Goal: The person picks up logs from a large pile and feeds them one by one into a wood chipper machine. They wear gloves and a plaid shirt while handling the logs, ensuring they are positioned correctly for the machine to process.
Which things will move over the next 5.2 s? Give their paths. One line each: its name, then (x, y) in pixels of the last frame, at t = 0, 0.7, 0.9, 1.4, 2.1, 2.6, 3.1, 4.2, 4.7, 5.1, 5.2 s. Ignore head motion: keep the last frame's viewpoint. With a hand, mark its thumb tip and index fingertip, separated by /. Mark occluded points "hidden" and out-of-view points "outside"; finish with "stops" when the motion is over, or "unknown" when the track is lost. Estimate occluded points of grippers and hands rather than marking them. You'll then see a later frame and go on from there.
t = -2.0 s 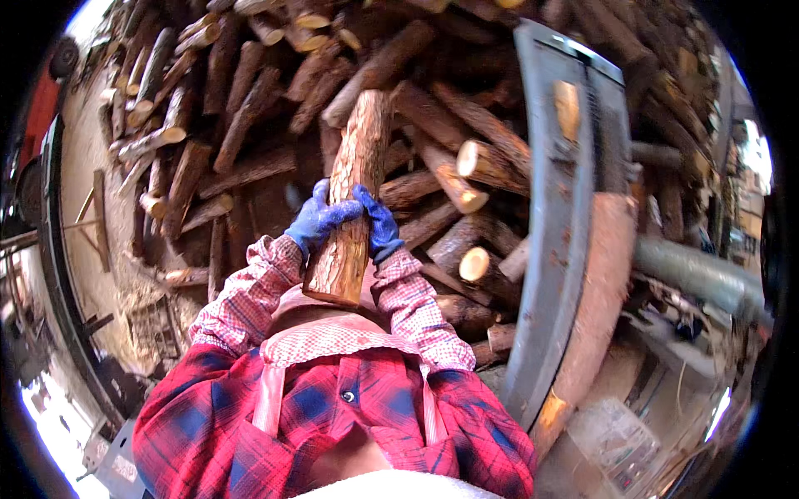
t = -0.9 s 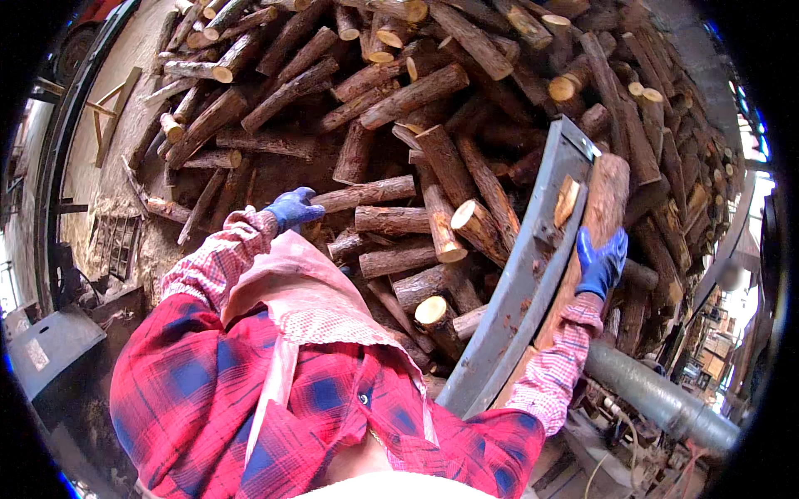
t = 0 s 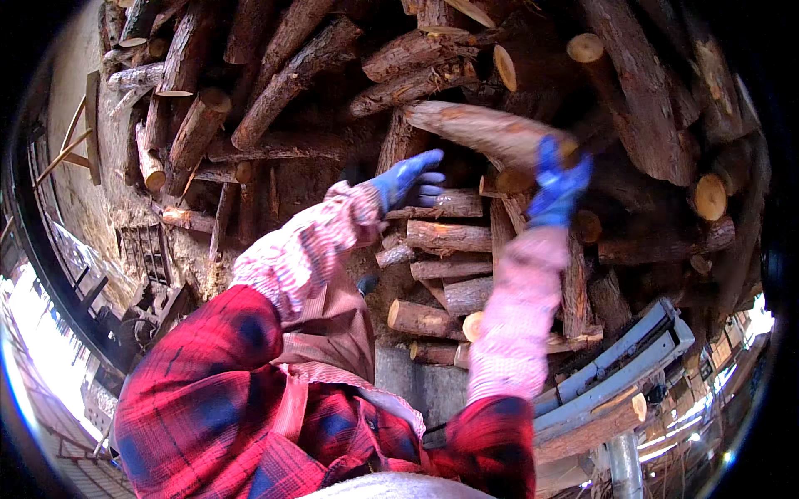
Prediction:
smooth pale brown log: (489, 133) (418, 332) (507, 482) (607, 462) (505, 498) stops
straight gray-brown log: (439, 203) (439, 203) (439, 203) (439, 203) (439, 203) (417, 217) (418, 227) outside (610, 433) (573, 476) outside
left hand: (437, 154)/(444, 171) (422, 346)/(413, 312) (493, 461)/(512, 416) (410, 410)/(399, 374) (327, 338)/(320, 330) (367, 236)/(367, 204) (375, 248)/(375, 214) (487, 486)/(508, 457) (422, 407)/(414, 373) (310, 341)/(298, 328) (304, 334)/(296, 326)
right hand: (545, 139)/(573, 138) (403, 361)/(407, 332) (486, 444)/(510, 416) (603, 409)/(639, 407) (548, 431)/(580, 437) (370, 348)/(381, 340) (370, 336)/(381, 328) (493, 475)/(517, 455) (589, 402)/(625, 403) (567, 419)/(599, 422) (549, 429)/(580, 431)

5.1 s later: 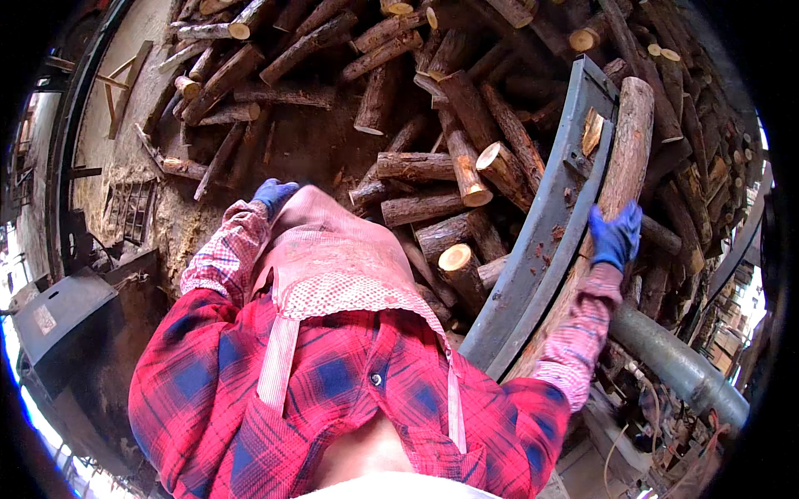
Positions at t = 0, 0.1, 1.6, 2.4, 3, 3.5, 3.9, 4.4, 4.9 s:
straight gray-brown log: (627, 156) (451, 466) stops
slender reddish log with orange patches: (513, 135) (513, 135) (407, 139) (648, 157) (634, 152) (614, 172) stops
left hand: (297, 185)/(287, 187) (293, 186)/(284, 192) (417, 105)/(428, 126) (564, 164)/(564, 132) (346, 170)/(339, 165) (318, 172)/(313, 179) (361, 166)/(352, 172) (510, 164)/(512, 163) (479, 173)/(479, 160)
right hand: (592, 204)/(627, 197) (573, 187)/(606, 177) (404, 153)/(444, 141) (630, 169)/(657, 171) (610, 199)/(641, 196) (569, 204)/(608, 207) (459, 229)/(470, 230) (537, 204)/(529, 202) (514, 216)/(521, 232)

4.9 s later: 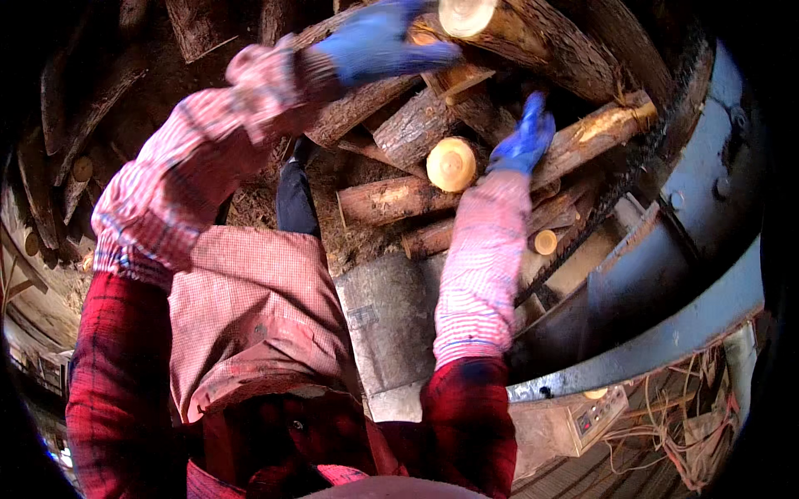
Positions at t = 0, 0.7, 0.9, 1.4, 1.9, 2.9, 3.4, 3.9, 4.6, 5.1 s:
log with stripped yellow patch: (589, 137) (511, 182) (375, 249) hidden hidden (663, 378) (599, 416) stops
rough brown log with orange scars: (484, 115) (484, 115) (484, 115) (484, 115) (484, 115) (509, 146) (451, 239) (297, 471) outside hidden
left hand: (455, 54)/(436, 11) (336, 181)/(333, 161) (356, 212)/(365, 203) unknown
right hand: (537, 96)/(547, 106) (495, 207)/(476, 182) (341, 309)/(355, 276) (363, 420)/(459, 279) (707, 285)/(739, 272) (493, 103)/(473, 98) (459, 294)/(438, 259) outside outside/(659, 456) (718, 265)/(747, 257)

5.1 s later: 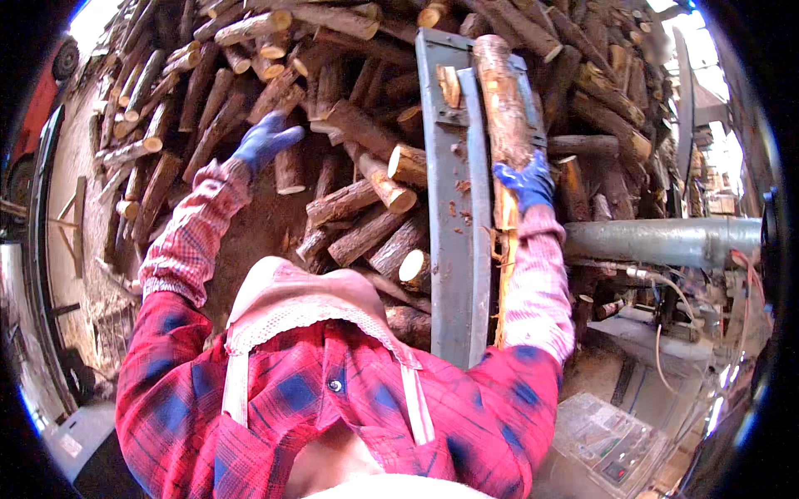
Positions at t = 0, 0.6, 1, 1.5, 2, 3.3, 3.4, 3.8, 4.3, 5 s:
rough brown log with orange scars: (502, 106) (513, 141) (508, 153) (507, 171) (468, 164) (468, 164) (468, 164) (468, 164) (468, 164) hidden
thick brown log with slanted end: (362, 128) (362, 128) (362, 128) (362, 128) (362, 128) (353, 144) (353, 144) (310, 163) (419, 122) (496, 150)
left hand: (298, 130)/(282, 116) (240, 259)/(240, 266) (272, 204)/(272, 212) (268, 192)/(266, 202) (283, 152)/(278, 163) (350, 130)/(347, 130) (350, 127)/(350, 130) (308, 130)/(317, 141) (398, 61)/(412, 66) (276, 185)/(266, 188)
right hand: (501, 168)/(541, 152) (505, 206)/(538, 187) (501, 216)/(534, 196) (502, 222)/(535, 204) (331, 149)/(343, 148) (368, 136)/(354, 138) (369, 137)/(354, 138) (311, 153)/(327, 156) (417, 136)/(435, 131) (487, 193)/(519, 168)

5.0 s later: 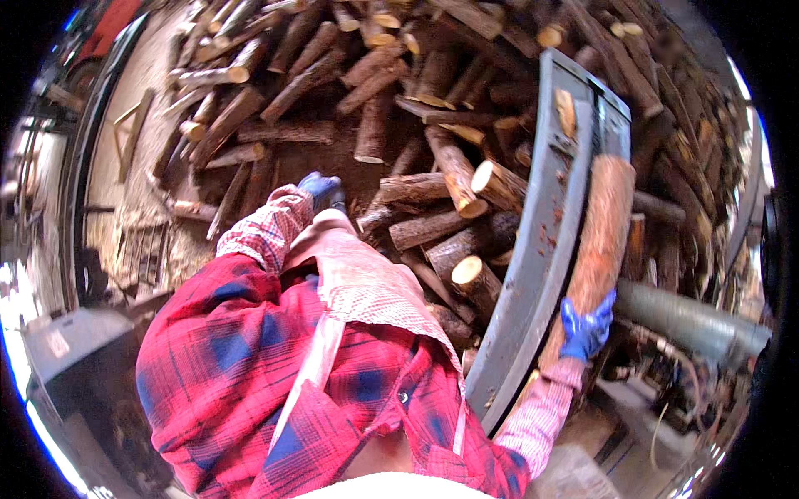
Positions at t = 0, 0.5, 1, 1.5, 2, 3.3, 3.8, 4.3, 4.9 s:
thick brown log with slanted end: (599, 249) (487, 477) stops
thick log with frayed bark: hidden outside outside outside outside (610, 167) (585, 113) stops
thick log with pale scaly bark: hidden outside outside outside outside outside outside outside (326, 16)
left hand: (338, 187)/(326, 184) (307, 177)/(305, 185) (339, 69)/(337, 78) outside/(351, 6) outside (480, 170)/(480, 160) (355, 24)/(360, 37) outside (316, 14)/(325, 22)
right hand: (570, 301)/(616, 290) (511, 174)/(546, 158) outside outside outside (589, 225)/(622, 227) (438, 47)/(459, 35) (411, 86)/(436, 97) (400, 95)/(404, 116)

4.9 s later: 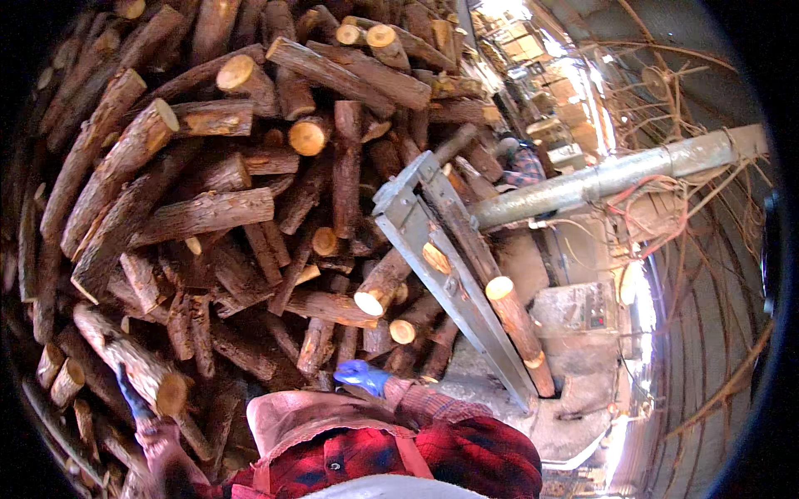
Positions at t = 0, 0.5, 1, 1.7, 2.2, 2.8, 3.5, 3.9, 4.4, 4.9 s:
thick log with pale scaly bark: (129, 358) (276, 398) (514, 279) (518, 323) (518, 335) (518, 335) (518, 335) (518, 335) (518, 335) hidden
long dark brown log: (135, 218) (135, 218) (135, 218) (135, 218) (135, 218) (144, 219) (306, 325) (483, 264) (458, 253) (486, 282)
left hand: (118, 366)/(127, 356) (251, 418)/(270, 404) (446, 305)/(439, 275) (474, 292)/(490, 275) (212, 279)/(188, 279) (120, 271)/(117, 270) (266, 296)/(282, 289) (485, 251)/(466, 235) (327, 362)/(301, 358) (237, 386)/(241, 390)
right hand: (331, 374)/(331, 369) (266, 385)/(248, 379) (468, 292)/(467, 272) (450, 354)/(460, 332) (397, 287)/(395, 271) (169, 247)/(165, 249) (346, 354)/(326, 342) (478, 292)/(481, 258) (467, 273)/(476, 247) (287, 308)/(281, 261)

